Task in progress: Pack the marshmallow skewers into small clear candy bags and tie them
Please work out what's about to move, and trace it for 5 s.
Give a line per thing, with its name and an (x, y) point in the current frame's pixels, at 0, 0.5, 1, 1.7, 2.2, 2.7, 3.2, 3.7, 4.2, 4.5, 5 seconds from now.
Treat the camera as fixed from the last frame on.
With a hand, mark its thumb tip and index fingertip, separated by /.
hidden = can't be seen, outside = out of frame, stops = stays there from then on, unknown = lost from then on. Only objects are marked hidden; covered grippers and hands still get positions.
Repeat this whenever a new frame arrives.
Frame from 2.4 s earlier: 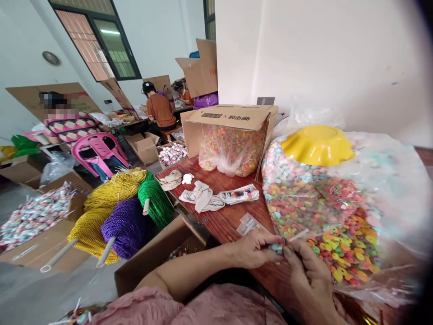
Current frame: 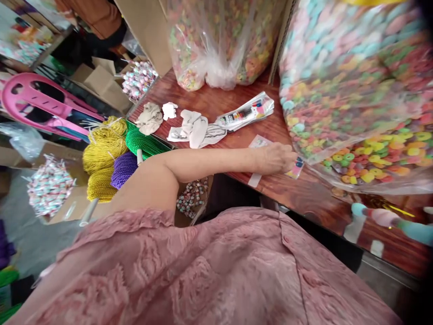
blue and pink marshmallow skewer: hidden (388, 212) (429, 217) outside outside outside outside outside (389, 185) (339, 187) (320, 186)
small clear printed candy bag: (276, 156) (280, 153) (285, 152) (288, 150) (299, 153) (302, 154) (299, 152) (299, 152) (290, 154) (288, 153) (295, 156)
left hand: (286, 167)/(282, 168) (288, 165)/(282, 168) (285, 157)/(285, 162) (285, 158)/(278, 163) (290, 159)/(281, 163) (293, 159)/(283, 164) (291, 159)/(282, 163) (288, 158)/(286, 164) (290, 164)/(289, 167) (290, 165)/(289, 168) (296, 171)/(297, 173)

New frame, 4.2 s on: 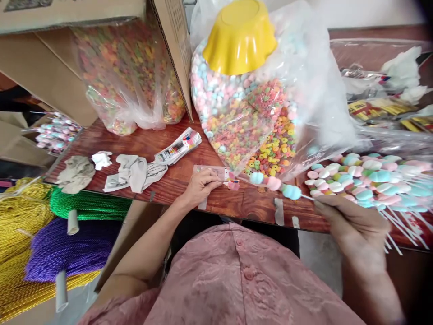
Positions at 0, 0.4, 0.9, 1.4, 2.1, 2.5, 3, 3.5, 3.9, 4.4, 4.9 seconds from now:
blue and pink marshmallow skewer: (279, 179) (256, 190) (244, 193) (239, 193) (233, 191) (231, 189) (240, 177) (239, 185) (246, 185) (246, 183) (240, 186)
small clear printed candy bag: (216, 176) (214, 176) (217, 178) (221, 184) (216, 185) (215, 182) (219, 171) (218, 179) (218, 187) (219, 185) (219, 178)
left hand: (222, 182)/(224, 184) (222, 183)/(224, 184) (226, 188)/(228, 188) (245, 215)/(249, 179) (231, 194)/(229, 192) (226, 186)/(229, 185) (220, 178)/(232, 154) unknown

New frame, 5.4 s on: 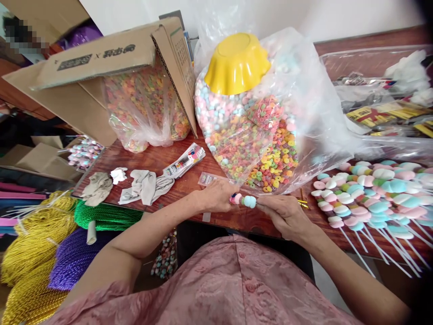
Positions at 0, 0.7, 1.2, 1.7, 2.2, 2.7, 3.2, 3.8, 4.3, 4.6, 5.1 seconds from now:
blue and pink marshmallow skewer: (238, 199) (246, 175) (231, 180) (232, 177) (231, 176) (227, 171) (218, 179) (217, 175) (217, 168) (218, 169) (223, 165)
small clear printed candy bag: (220, 192) (222, 155) (212, 157) (214, 161) (219, 162) (218, 164) (212, 173) (215, 172) (216, 166) (217, 167) (223, 163)
left hand: (234, 204)/(233, 200) (223, 169)/(224, 159) (220, 147)/(221, 166) (220, 146)/(224, 167) (239, 161)/(238, 177) (221, 146)/(224, 163) (199, 148)/(206, 169) (220, 152)/(217, 165) (228, 161)/(224, 176) (228, 161)/(224, 177) (242, 184)/(231, 197)
right hand: (263, 206)/(256, 210) (263, 197)/(258, 194) (246, 195)/(247, 210) (259, 190)/(248, 181) (243, 190)/(234, 190) (248, 190)/(246, 201) (241, 195)/(234, 207) (238, 200)/(230, 193) (237, 194)/(237, 205) (229, 207)/(236, 218) (242, 204)/(238, 201)

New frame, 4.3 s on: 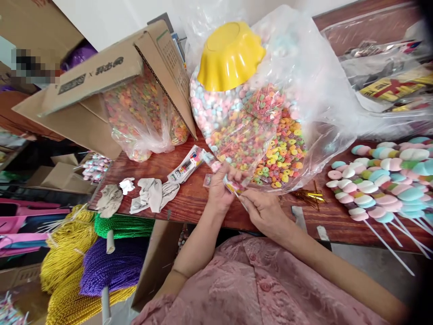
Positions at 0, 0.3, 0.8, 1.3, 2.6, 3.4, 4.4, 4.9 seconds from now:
blue and pink marshmallow skewer: (219, 170) (219, 171) (224, 166) (252, 218) (262, 191) (269, 176) (241, 164) (245, 168)
small clear printed candy bag: (216, 168) (218, 169) (223, 164) (252, 218) (264, 190) (269, 174) (241, 162) (246, 165)
gold twist tie: hidden hidden hidden hidden hidden (322, 189) (249, 189) (253, 199)
left hand: (229, 162)/(226, 178) (228, 162)/(226, 179) (245, 184)/(236, 199) (253, 227)/(245, 230) (246, 206)/(241, 216) (265, 203)/(265, 208) (241, 191)/(246, 194) (244, 193)/(247, 198)
right hand: (242, 195)/(244, 207) (235, 209)/(244, 221) (248, 205)/(244, 202) (259, 218)/(262, 221) (326, 191)/(317, 191) (328, 187)/(320, 187) (256, 191)/(253, 196) (256, 206)/(259, 207)

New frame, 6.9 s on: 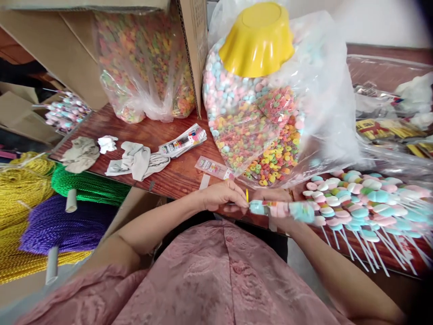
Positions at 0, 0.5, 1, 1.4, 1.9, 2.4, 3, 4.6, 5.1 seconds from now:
blue and pink marshmallow skewer: (277, 209) (271, 265) (250, 265) (248, 183) (235, 167) (164, 225) hidden hidden hidden
small clear printed candy bag: (281, 209) (276, 270) (251, 271) (249, 185) (236, 165) (162, 225) hidden hidden hidden
gold twist tie: (247, 196) (244, 227) (239, 216) hidden hidden hidden hidden hidden hidden
small clear printed candy bag: (214, 169) (214, 169) (214, 169) (214, 169) (214, 169) (214, 169) (214, 162) (216, 175) (215, 181)
left hand: (251, 207)/(246, 213) (249, 236)/(237, 235) (246, 214)/(236, 211) (266, 181)/(262, 179) (235, 161)/(242, 160) (168, 230)/(178, 216) (219, 169)/(221, 173) (220, 177)/(222, 176) (216, 181)/(221, 183)
right hand: (253, 206)/(254, 211) (261, 239)/(242, 234) (252, 221)/(248, 225) (254, 171)/(253, 180) (245, 186)/(238, 188) (206, 213)/(208, 214) (365, 215)/(359, 212) unknown

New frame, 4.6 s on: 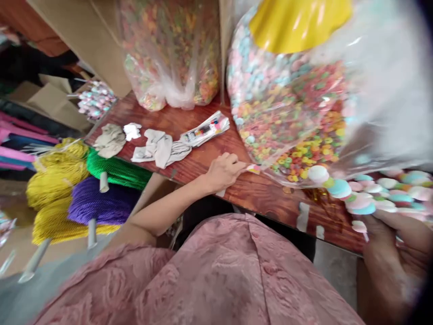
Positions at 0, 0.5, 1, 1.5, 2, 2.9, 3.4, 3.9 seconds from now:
white, blue and pink marshmallow skewer: hidden hidden (294, 174) (296, 187) (283, 189) (270, 184) (270, 182) (269, 178)
small clear printed candy bag: (240, 166) (226, 175) (229, 171) (253, 170) (267, 177) (262, 171) (266, 175) (272, 176)
left hand: (244, 169)/(245, 168) (238, 172)/(243, 175) (244, 173)/(239, 173) (256, 176)/(251, 176) (263, 182)/(260, 183) (258, 181)/(255, 178) (258, 185)/(259, 181) (258, 188)/(277, 171)

